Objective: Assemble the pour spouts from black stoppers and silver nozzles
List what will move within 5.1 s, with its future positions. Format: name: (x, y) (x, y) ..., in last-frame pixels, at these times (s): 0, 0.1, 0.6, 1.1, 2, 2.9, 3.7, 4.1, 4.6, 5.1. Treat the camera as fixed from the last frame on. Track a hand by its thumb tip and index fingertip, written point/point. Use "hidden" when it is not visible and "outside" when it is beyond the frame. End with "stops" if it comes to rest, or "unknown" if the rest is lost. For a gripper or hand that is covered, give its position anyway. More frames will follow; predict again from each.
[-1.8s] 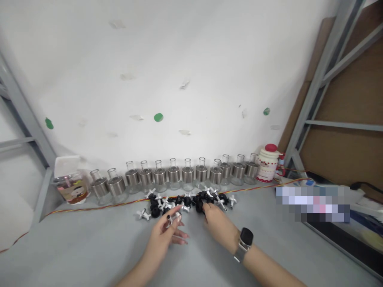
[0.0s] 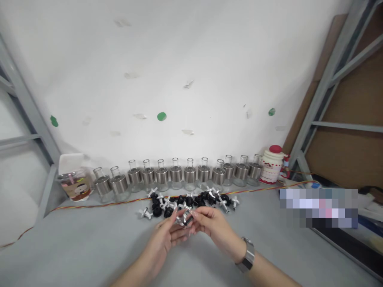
silver pour spout with black stopper: (183, 219) (183, 221) (181, 221) (182, 222) (180, 225) (184, 226) (185, 225) stops
black spout flip lid: (186, 222) (185, 228) (180, 236) (183, 228) (180, 233) (184, 230) (185, 230) (188, 229) stops
left hand: (177, 212)/(187, 212) (178, 214)/(187, 212) (182, 217)/(186, 217) (181, 215)/(187, 218) (178, 214)/(183, 220) (179, 218)/(188, 219) (178, 221)/(187, 220) (183, 225)/(189, 220) (183, 226)/(187, 221) (184, 224)/(188, 217)
right hand: (194, 214)/(191, 219) (190, 218)/(189, 225) (187, 228)/(189, 232) (191, 223)/(194, 226) (186, 228)/(191, 234) (192, 222)/(197, 231) (192, 225)/(197, 232) (192, 223)/(198, 232) (191, 223)/(196, 234) (190, 219)/(195, 228)

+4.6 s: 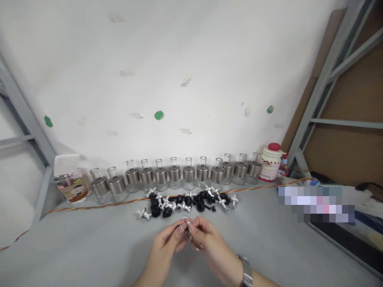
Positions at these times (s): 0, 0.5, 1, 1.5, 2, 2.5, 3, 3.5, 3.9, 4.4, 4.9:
silver pour spout with black stopper: (186, 226) (185, 224) (185, 228) (239, 184) (234, 186) stops
silver nozzle: (233, 200) (233, 200) (233, 200) (219, 205) (202, 211) (183, 218) (184, 230) (184, 234) (181, 231) (187, 230) (184, 228)
black stopper: (224, 198) (224, 198) (224, 198) (224, 198) (224, 198) (224, 198) (225, 198) (216, 198) (219, 186) (188, 214) (184, 218)
left hand: (181, 226)/(186, 221) (183, 224)/(187, 217) (187, 233)/(183, 208) (190, 238)/(187, 211) (189, 236)/(183, 210) (183, 221)/(183, 210) (186, 225)/(188, 218) (184, 223)/(191, 224) (186, 225)/(183, 212) (193, 242)/(181, 209) (187, 230)/(180, 210)
right hand: (189, 224)/(195, 234) (188, 219)/(194, 228) (188, 217)/(186, 215) (234, 177)/(232, 178) (234, 195)/(235, 191) (191, 219)/(188, 202) (227, 193)/(226, 194) (219, 196)/(219, 196) (221, 186)/(220, 183) (193, 214)/(189, 208) (198, 226)/(188, 212)

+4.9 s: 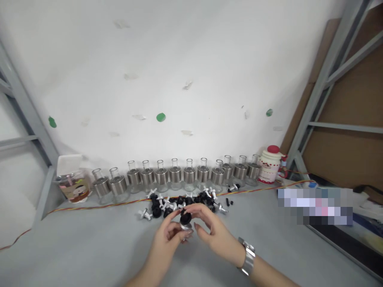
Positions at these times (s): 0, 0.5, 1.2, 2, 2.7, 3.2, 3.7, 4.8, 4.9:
silver nozzle: (186, 227) (185, 226) (183, 226) (189, 239) (188, 243) (190, 250) (188, 244) stops
black stopper: (186, 218) (186, 217) (183, 218) (186, 229) (185, 233) (188, 240) (186, 234) stops
left hand: (188, 230)/(181, 211) (187, 229)/(175, 203) (185, 229)/(182, 210) (187, 237)/(183, 222) (188, 243)/(184, 231) (192, 251)/(187, 246) (191, 244)/(183, 237) (190, 241)/(181, 241) (191, 241)/(182, 244)
right hand: (198, 226)/(189, 212) (198, 218)/(192, 213) (198, 233)/(185, 207) (195, 235)/(181, 222) (194, 240)/(184, 231) (196, 251)/(192, 243) (192, 244)/(188, 236) (191, 241)/(188, 235) (191, 241)/(191, 237)

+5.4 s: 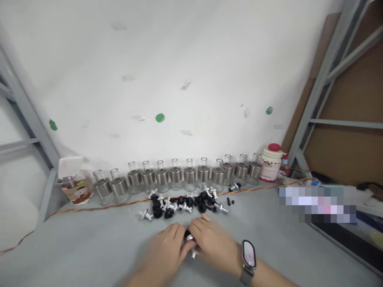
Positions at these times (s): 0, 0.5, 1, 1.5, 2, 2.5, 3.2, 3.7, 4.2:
silver nozzle: (191, 241) (191, 242) (188, 236) (191, 240) (192, 248) (192, 246) (184, 238) (184, 236) (180, 227)
black stopper: (188, 234) (189, 235) (187, 226) (189, 231) (191, 237) (190, 238) (189, 235) (188, 230) (186, 224)
left hand: (190, 240)/(184, 241) (190, 239)/(187, 244) (188, 234)/(187, 231) (189, 243)/(184, 230) (190, 246)/(185, 253) (196, 252)/(189, 241) (182, 242)/(184, 224) (187, 239)/(186, 221) (190, 228)/(188, 221)
right hand: (192, 240)/(192, 240) (196, 245)/(191, 243) (195, 233)/(191, 238) (194, 229)/(192, 233) (196, 239)/(201, 252) (197, 233)/(184, 224) (193, 239)/(182, 217) (193, 238)/(185, 233) (241, 199)/(235, 198)

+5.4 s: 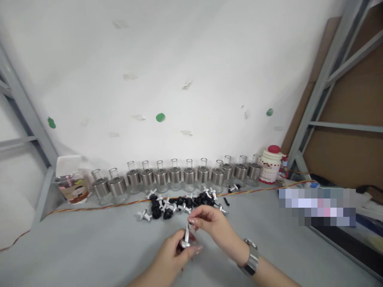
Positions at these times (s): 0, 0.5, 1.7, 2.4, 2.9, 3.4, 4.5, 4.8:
silver nozzle: (187, 238) (187, 239) (187, 238) (184, 234) (185, 233) (184, 231) (180, 222) (179, 221)
black stopper: (182, 247) (182, 249) (182, 247) (180, 242) (179, 241) (178, 238) (181, 234) (179, 234)
small black nozzle tip ring: (189, 221) (190, 225) (190, 225) (187, 223) (190, 222) (189, 221) (181, 214) (181, 212)
black spout flip lid: (227, 202) (227, 202) (227, 202) (227, 202) (226, 201) (219, 200) (188, 228) (192, 222)
left hand: (199, 247)/(197, 243) (200, 248)/(197, 242) (198, 244)/(198, 243) (194, 236)/(194, 238) (194, 236)/(196, 234) (192, 232)/(194, 234) (186, 223)/(190, 219) (184, 221)/(188, 217)
right hand: (190, 219)/(191, 218) (189, 222)/(191, 220) (191, 216)/(189, 225) (227, 200)/(230, 198) (227, 199)/(228, 199) (218, 197)/(216, 199) (191, 238)/(190, 229) (195, 224)/(196, 223)

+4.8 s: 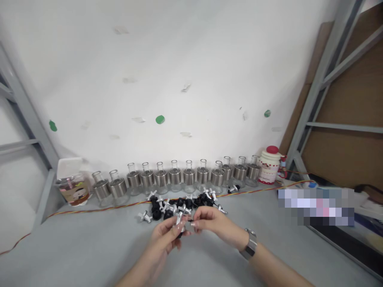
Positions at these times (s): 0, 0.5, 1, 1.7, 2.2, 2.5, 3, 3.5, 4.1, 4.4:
silver nozzle: (180, 222) (181, 238) (185, 239) stops
black stopper: (179, 234) (178, 251) hidden hidden hidden hidden hidden hidden hidden hidden
small black nozzle tip ring: (181, 213) (187, 226) hidden hidden hidden hidden hidden hidden hidden hidden
black spout flip lid: (191, 222) (193, 229) (188, 238) (187, 236) (185, 235) (187, 233) (188, 238) (188, 236) stops
left hand: (184, 222)/(188, 218) (191, 241)/(187, 232) (190, 241)/(190, 246) (188, 243)/(193, 243) (186, 238)/(189, 246) (184, 230)/(186, 244) (186, 231)/(190, 240) (184, 230)/(189, 239) (184, 231)/(187, 247) (183, 230)/(186, 244)
right hand: (194, 225)/(196, 223) (202, 230)/(203, 229) (197, 236)/(198, 236) (197, 232)/(197, 237) (191, 229)/(198, 239) (190, 229)/(196, 242) stops

